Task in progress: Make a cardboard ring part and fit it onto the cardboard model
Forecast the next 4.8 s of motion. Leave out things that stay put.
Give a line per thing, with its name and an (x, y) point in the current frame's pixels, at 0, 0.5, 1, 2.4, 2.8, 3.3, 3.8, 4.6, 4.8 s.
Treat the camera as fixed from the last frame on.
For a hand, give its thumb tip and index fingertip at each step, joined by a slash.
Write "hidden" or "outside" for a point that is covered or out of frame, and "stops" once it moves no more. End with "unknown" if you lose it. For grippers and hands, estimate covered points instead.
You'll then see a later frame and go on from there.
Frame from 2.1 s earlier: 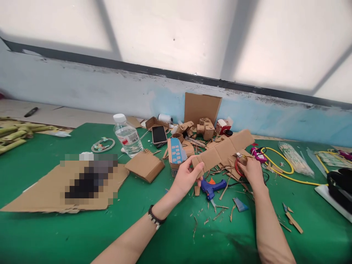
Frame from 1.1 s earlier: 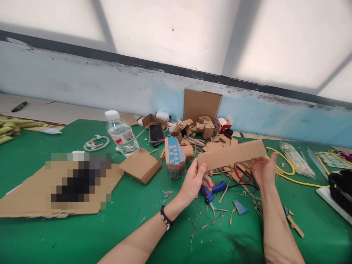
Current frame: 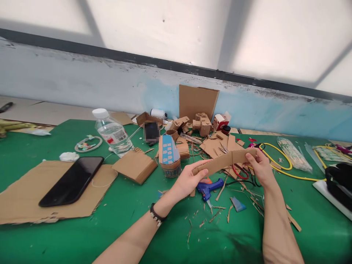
long brown cardboard strip: (225, 161) (225, 163) (214, 168) (219, 169) (224, 162) (221, 163) (223, 159) (214, 167) (211, 172)
left hand: (213, 170)/(214, 161) (219, 180)/(221, 166) (222, 156)/(226, 157) (228, 161)/(227, 161) (230, 159)/(230, 159) (226, 159)/(226, 159) (222, 155)/(223, 156) (215, 154)/(221, 154) (212, 156)/(220, 154)
right hand: (246, 154)/(246, 152) (243, 151)/(242, 148) (230, 158)/(232, 151) (226, 164)/(224, 153) (232, 156)/(231, 152) (224, 162)/(222, 152) (229, 157)/(228, 163) (221, 160)/(217, 157) (221, 161)/(217, 153)

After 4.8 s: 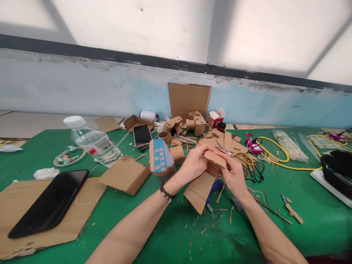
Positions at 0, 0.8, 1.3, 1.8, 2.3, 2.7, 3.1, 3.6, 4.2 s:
long brown cardboard strip: (209, 175) (207, 173) (211, 170) (210, 176) (206, 178) (204, 178) (202, 181) (201, 185) (210, 197)
left hand: (209, 158)/(216, 154) (220, 157)/(218, 152) (224, 154)/(223, 149) (221, 155)/(222, 151) (220, 155)/(218, 155) (217, 154)/(218, 155) (219, 154)/(219, 153) (220, 153)/(220, 157) (221, 156)/(219, 152)
right hand: (218, 161)/(213, 153) (217, 159)/(214, 155) (225, 157)/(220, 158) (223, 157)/(226, 160) (221, 160)/(222, 158) (220, 161)/(220, 156) (219, 160)/(218, 156) (222, 161)/(219, 153) (225, 157)/(223, 151)

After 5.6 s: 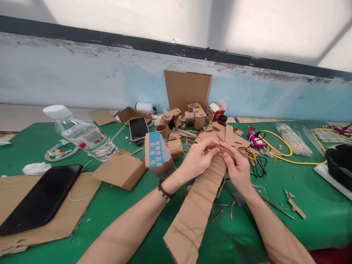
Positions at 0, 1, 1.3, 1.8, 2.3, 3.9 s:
long brown cardboard strip: (202, 197) (239, 147) (238, 139) (233, 142) (222, 149) (224, 163)
left hand: (220, 148)/(223, 149) (220, 145)/(220, 143) (227, 149)/(220, 130) (231, 162)/(226, 131) (234, 169)/(221, 126) (224, 142)/(224, 151)

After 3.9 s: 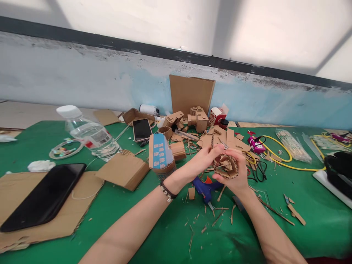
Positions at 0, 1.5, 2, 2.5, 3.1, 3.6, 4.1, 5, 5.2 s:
long brown cardboard strip: (225, 166) (219, 166) (218, 159) (209, 168) (213, 163) (208, 171) (215, 162) (212, 165) (214, 171)
left hand: (227, 145)/(226, 154) (225, 154)/(226, 145) (222, 152)/(220, 148) (218, 152)/(216, 151) (223, 150)/(217, 146) (223, 155)/(218, 151) (219, 148)/(218, 148) (222, 153)/(219, 149) (222, 150)/(220, 152)
right hand: (213, 178)/(226, 153) (224, 154)/(221, 144) (222, 152)/(221, 146) (218, 155)/(217, 162) (219, 153)/(214, 149) (218, 157)/(213, 149) (220, 152)/(219, 151) (221, 155)/(220, 153) (223, 154)/(221, 152)

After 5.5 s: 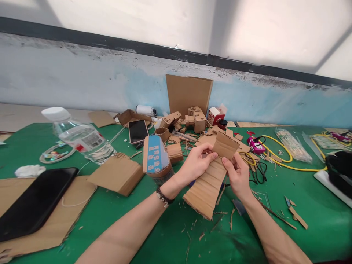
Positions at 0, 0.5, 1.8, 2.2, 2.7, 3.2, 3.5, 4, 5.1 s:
long brown cardboard strip: (213, 175) (208, 175) (206, 183) (205, 181) (202, 187) (204, 189) (203, 187) (203, 190) (216, 156)
left hand: (219, 153)/(216, 155) (219, 154)/(219, 154) (218, 155)/(215, 158) (217, 154)/(215, 159) (215, 154)/(212, 159) (216, 155)/(216, 157) (216, 153)/(216, 155) (218, 154)/(217, 154) (215, 148)/(205, 156)
right hand: (222, 157)/(221, 154) (220, 158)/(223, 169) (221, 159)/(225, 165) (219, 159)/(218, 156) (216, 159)/(215, 157) (219, 158)/(215, 155) (219, 158)/(215, 153) (224, 160)/(219, 153) (224, 160)/(223, 146)

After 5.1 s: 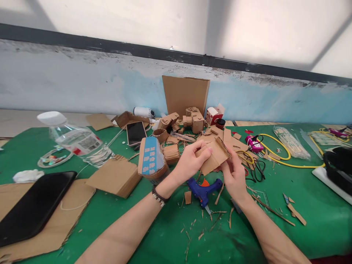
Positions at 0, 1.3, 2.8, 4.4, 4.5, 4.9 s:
long brown cardboard strip: (213, 155) (218, 157) (206, 156) (217, 160) (214, 156) (217, 158)
left hand: (212, 147)/(202, 156) (208, 139)/(215, 141) (203, 141)/(206, 148) (223, 167)/(221, 147) (219, 163)/(218, 143) (217, 163)/(219, 141)
right hand: (222, 159)/(220, 145) (225, 154)/(220, 149) (211, 165)/(210, 149) (206, 171)/(209, 155) (207, 167)/(209, 152) (220, 154)/(213, 144)

